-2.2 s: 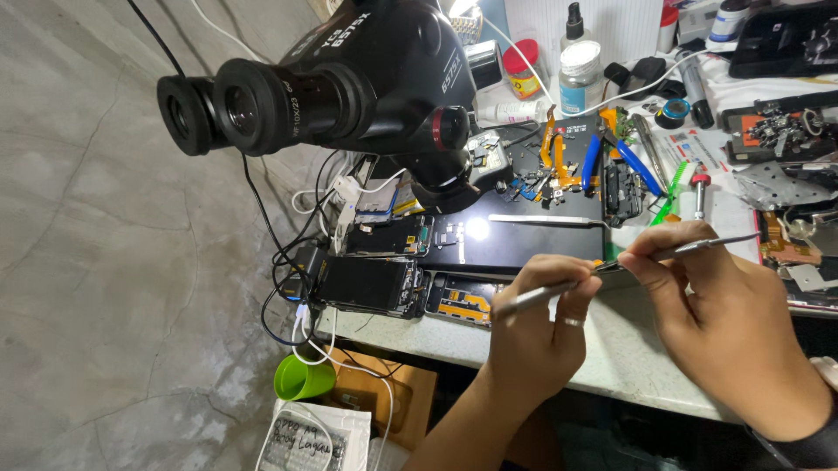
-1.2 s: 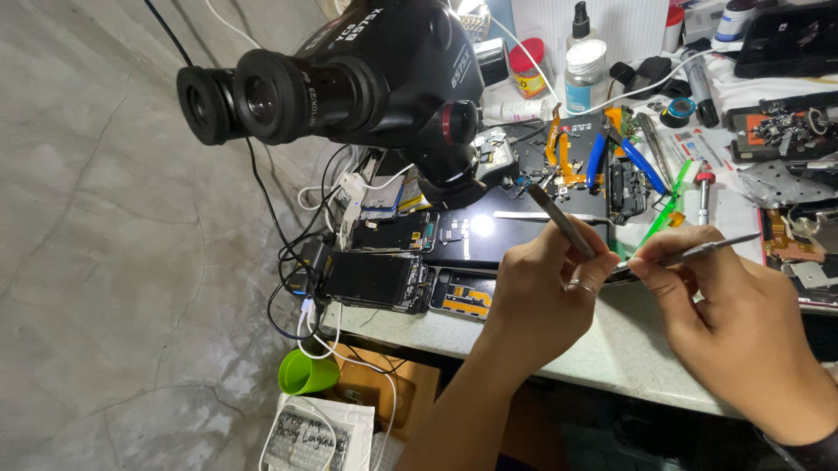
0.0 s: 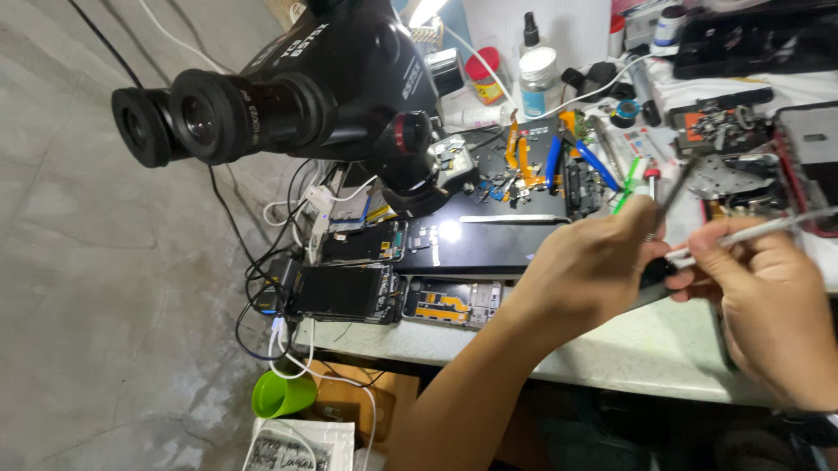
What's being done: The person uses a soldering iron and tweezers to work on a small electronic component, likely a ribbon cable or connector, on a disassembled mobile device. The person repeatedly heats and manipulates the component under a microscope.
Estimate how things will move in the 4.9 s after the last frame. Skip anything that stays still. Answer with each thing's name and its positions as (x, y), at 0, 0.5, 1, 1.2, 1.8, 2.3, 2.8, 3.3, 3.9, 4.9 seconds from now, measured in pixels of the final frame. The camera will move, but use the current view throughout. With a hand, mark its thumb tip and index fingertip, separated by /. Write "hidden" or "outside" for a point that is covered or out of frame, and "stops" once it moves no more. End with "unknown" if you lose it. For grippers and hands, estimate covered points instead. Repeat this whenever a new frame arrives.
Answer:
dark metal precision knife: (672, 196) (646, 269) (654, 280) (643, 270) (632, 261) (634, 253) (633, 250) (553, 258) (594, 340) (594, 259)
silver metal pry tool: (740, 235) (753, 266) (755, 283) (759, 287) (783, 279) (794, 263) (755, 268) (743, 269) (743, 271) (750, 272)
thin phone frame: (615, 290) (634, 294) (623, 298) (625, 293) (622, 289) (620, 291) (614, 293) (609, 289) (628, 290) (628, 293)
left hand: (655, 248)/(638, 231) (671, 289)/(657, 276) (677, 291)/(667, 278) (676, 287)/(665, 277) (669, 282)/(658, 269) (667, 281)/(655, 266) (670, 279)/(653, 263) (607, 267)/(600, 257) (640, 320)/(630, 317) (638, 276)/(614, 263)
right hand: (701, 237)/(699, 233) (710, 266)/(699, 270) (722, 277)/(715, 276) (728, 282)/(721, 283) (734, 277)/(732, 272) (776, 256)/(781, 243) (708, 279)/(726, 261) (693, 275)/(712, 255) (694, 280)/(707, 264) (700, 277)/(712, 266)

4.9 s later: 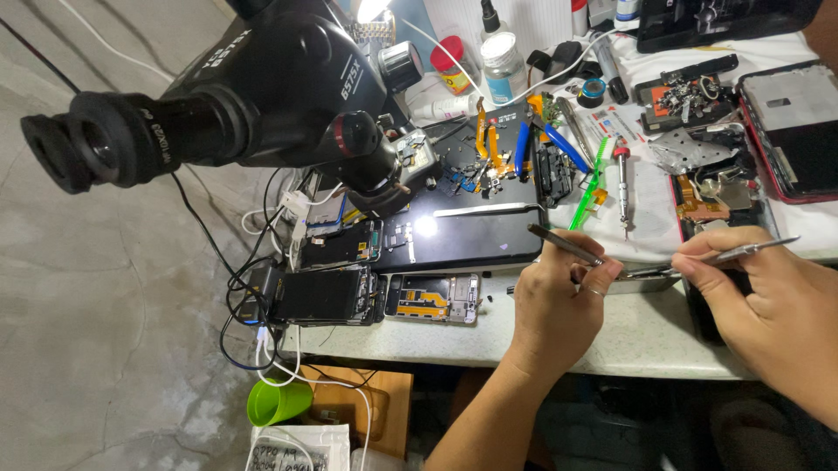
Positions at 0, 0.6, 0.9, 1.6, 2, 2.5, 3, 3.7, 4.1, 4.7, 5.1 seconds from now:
dark metal precision knife: (572, 249) (566, 262) (567, 291) (562, 251) (561, 252) (506, 333) (548, 352) (523, 256) (527, 257) (485, 346) (488, 330)
silver metal pry tool: (733, 253) (701, 255) (701, 257) (697, 258) (667, 264) (670, 271) (671, 273) (665, 274) (630, 281) (622, 278) (623, 279)
thin phone frame: (609, 281) (606, 284) (608, 283) (604, 285) (602, 284) (598, 285) (598, 287) (598, 285) (597, 282) (581, 286) (584, 287)
left hand: (618, 264)/(593, 252) (613, 269)/(592, 258) (610, 285)/(591, 278) (600, 266)/(580, 252) (601, 267)/(578, 252) (556, 311)/(538, 312) (569, 327)/(572, 321) (563, 271)/(529, 251) (565, 272)/(532, 250) (525, 320)/(500, 322) (528, 311)/(506, 311)
right hand: (682, 261)/(694, 249) (653, 270)/(668, 250) (650, 270)/(666, 250) (646, 274)/(658, 258) (628, 272)/(637, 256) (630, 277)/(637, 262) (630, 279)/(636, 267) (628, 279)/(630, 264) (597, 288)/(598, 269) (585, 285)/(591, 271) (587, 288)/(590, 275)

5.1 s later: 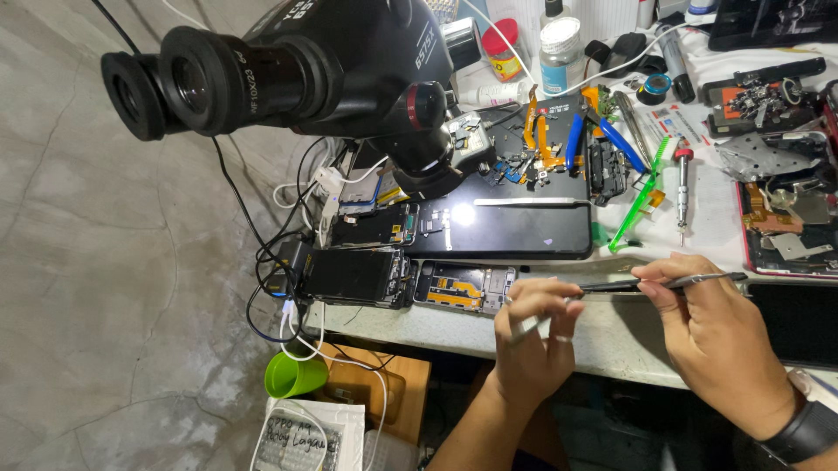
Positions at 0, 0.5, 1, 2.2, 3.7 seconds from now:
dark metal precision knife: (537, 321) (525, 262) (492, 314) (532, 261) (530, 261)
silver metal pry tool: (686, 280) (673, 283) (645, 283) (640, 287) (621, 284)
left hand: (582, 304)/(559, 302) (571, 270)/(542, 254) (538, 305)/(512, 297) (566, 277)/(542, 258) (568, 272)/(541, 256)
right hand: (644, 286)/(648, 273) (635, 287)/(639, 275) (611, 292)/(615, 278) (611, 295)/(613, 282) (597, 297)/(597, 290)

